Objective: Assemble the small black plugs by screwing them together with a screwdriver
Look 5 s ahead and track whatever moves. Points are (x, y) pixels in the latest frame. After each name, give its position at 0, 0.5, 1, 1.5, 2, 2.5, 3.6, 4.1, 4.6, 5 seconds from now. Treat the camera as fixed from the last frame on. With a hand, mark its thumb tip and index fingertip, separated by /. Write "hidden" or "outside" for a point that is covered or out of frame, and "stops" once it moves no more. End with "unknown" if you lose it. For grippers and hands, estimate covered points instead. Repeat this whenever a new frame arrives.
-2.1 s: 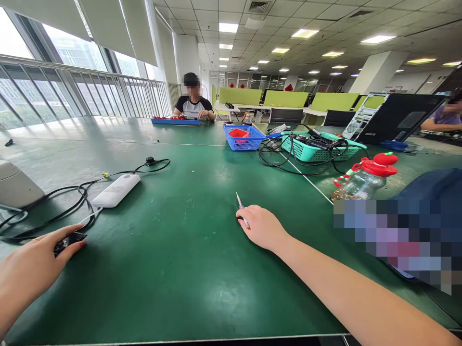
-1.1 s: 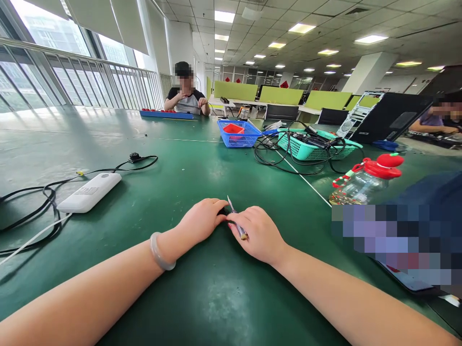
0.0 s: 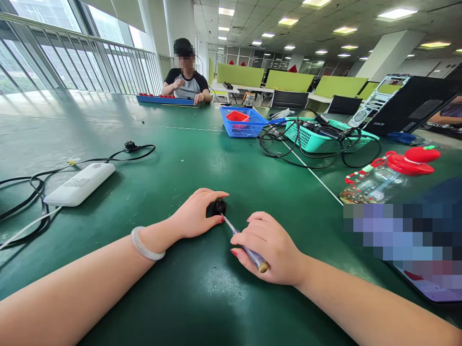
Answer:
clear-handled screwdriver: (245, 244) (244, 239) (249, 229) (251, 229) (250, 235) (249, 238) (250, 236) (258, 212) (257, 212) (260, 215)
right hand: (236, 246)/(233, 247) (234, 243)/(235, 241) (240, 233)/(235, 235) (244, 230)/(242, 233) (240, 237)/(241, 234) (242, 237)/(241, 238) (243, 240)/(246, 238) (254, 212)/(260, 213) (253, 214)/(259, 214) (254, 218)/(257, 217)

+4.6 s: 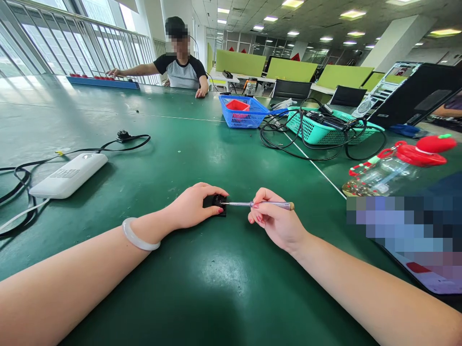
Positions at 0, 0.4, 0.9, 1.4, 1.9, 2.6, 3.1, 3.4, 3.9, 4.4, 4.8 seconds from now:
small black plug: (216, 202) (216, 202) (217, 204) (222, 211) (224, 216) stops
clear-handled screwdriver: (258, 205) (261, 207) (261, 211) (266, 221) (269, 208) (262, 203) (262, 201) (260, 201) (259, 198) stops
left hand: (222, 210)/(228, 197) (223, 210)/(228, 197) (224, 211)/(228, 197) (228, 221)/(230, 204) (229, 230)/(230, 210) (230, 232)/(229, 211) (231, 231)/(230, 210) (231, 232)/(232, 211) (231, 231)/(232, 210) (229, 227)/(235, 213) (231, 227)/(233, 211)
right hand: (254, 206)/(260, 207) (254, 211)/(258, 210) (253, 215)/(258, 215) (258, 228)/(260, 228) (266, 212)/(271, 211) (262, 201)/(269, 202) (260, 198)/(263, 198) (256, 199)/(259, 200) (259, 188)/(259, 193) (262, 187)/(265, 193) (259, 188)/(263, 184)

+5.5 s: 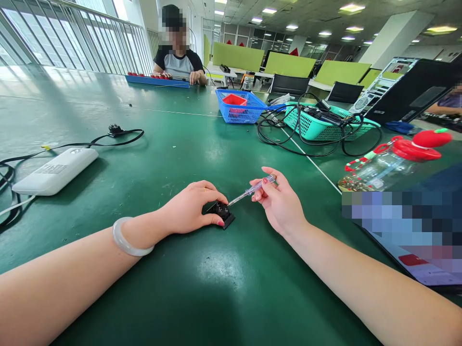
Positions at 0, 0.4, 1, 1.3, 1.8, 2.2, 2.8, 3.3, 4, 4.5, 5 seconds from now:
small black plug: (222, 213) (222, 213) (222, 212) (222, 212) (222, 212) (222, 211) (222, 211) (220, 209) (219, 205) stops
clear-handled screwdriver: (252, 190) (252, 192) (252, 189) (252, 190) (253, 192) (255, 191) (256, 192) (257, 191) (257, 190) (253, 200) (261, 191)
left hand: (227, 222)/(227, 206) (226, 222)/(228, 205) (226, 220)/(228, 205) (226, 221)/(228, 204) (226, 220)/(228, 204) (226, 220)/(228, 204) (226, 220)/(228, 204) (226, 218)/(227, 202) (224, 212)/(225, 199) stops
right hand: (261, 178)/(264, 170) (263, 175)/(264, 180) (266, 173)/(261, 168) (263, 174)/(262, 169) (268, 178)/(268, 178) (267, 175)/(269, 180) (267, 177)/(270, 181) (270, 175)/(271, 181) (271, 174)/(271, 181) (266, 178)/(264, 182) (280, 178)/(275, 180)

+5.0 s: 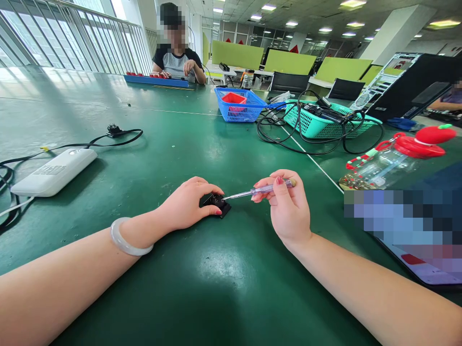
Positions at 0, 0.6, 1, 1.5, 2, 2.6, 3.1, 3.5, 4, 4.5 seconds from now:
small black plug: (216, 203) (216, 204) (216, 205) (216, 206) (215, 203) (215, 204) (216, 204) (215, 203) (210, 196) (211, 196)
clear-handled screwdriver: (260, 190) (261, 194) (262, 195) (257, 189) (250, 191) (250, 190) (255, 191) (256, 191) (250, 206) (246, 215)
right hand: (279, 177)/(274, 179) (277, 188)/(271, 184) (279, 188)/(273, 185) (270, 172)/(270, 181) (258, 176)/(262, 182) (260, 173)/(262, 183) (265, 173)/(267, 182) (266, 174)/(268, 182) (244, 206)/(242, 210) (240, 217)/(232, 225)

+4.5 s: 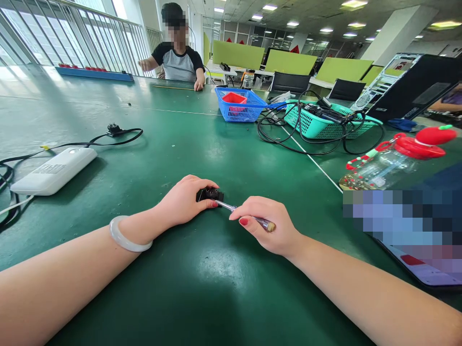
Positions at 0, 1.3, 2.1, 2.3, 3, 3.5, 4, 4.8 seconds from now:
clear-handled screwdriver: (245, 214) (245, 223) (241, 227) (241, 227) (239, 224) (243, 221) (242, 218) (241, 223)
right hand: (239, 217)/(231, 225) (234, 226)/(233, 232) (228, 231)/(232, 235) (227, 233)/(232, 236) (227, 231)/(233, 236) (231, 224)/(232, 229) (231, 221)/(232, 227) (230, 228)/(230, 231)

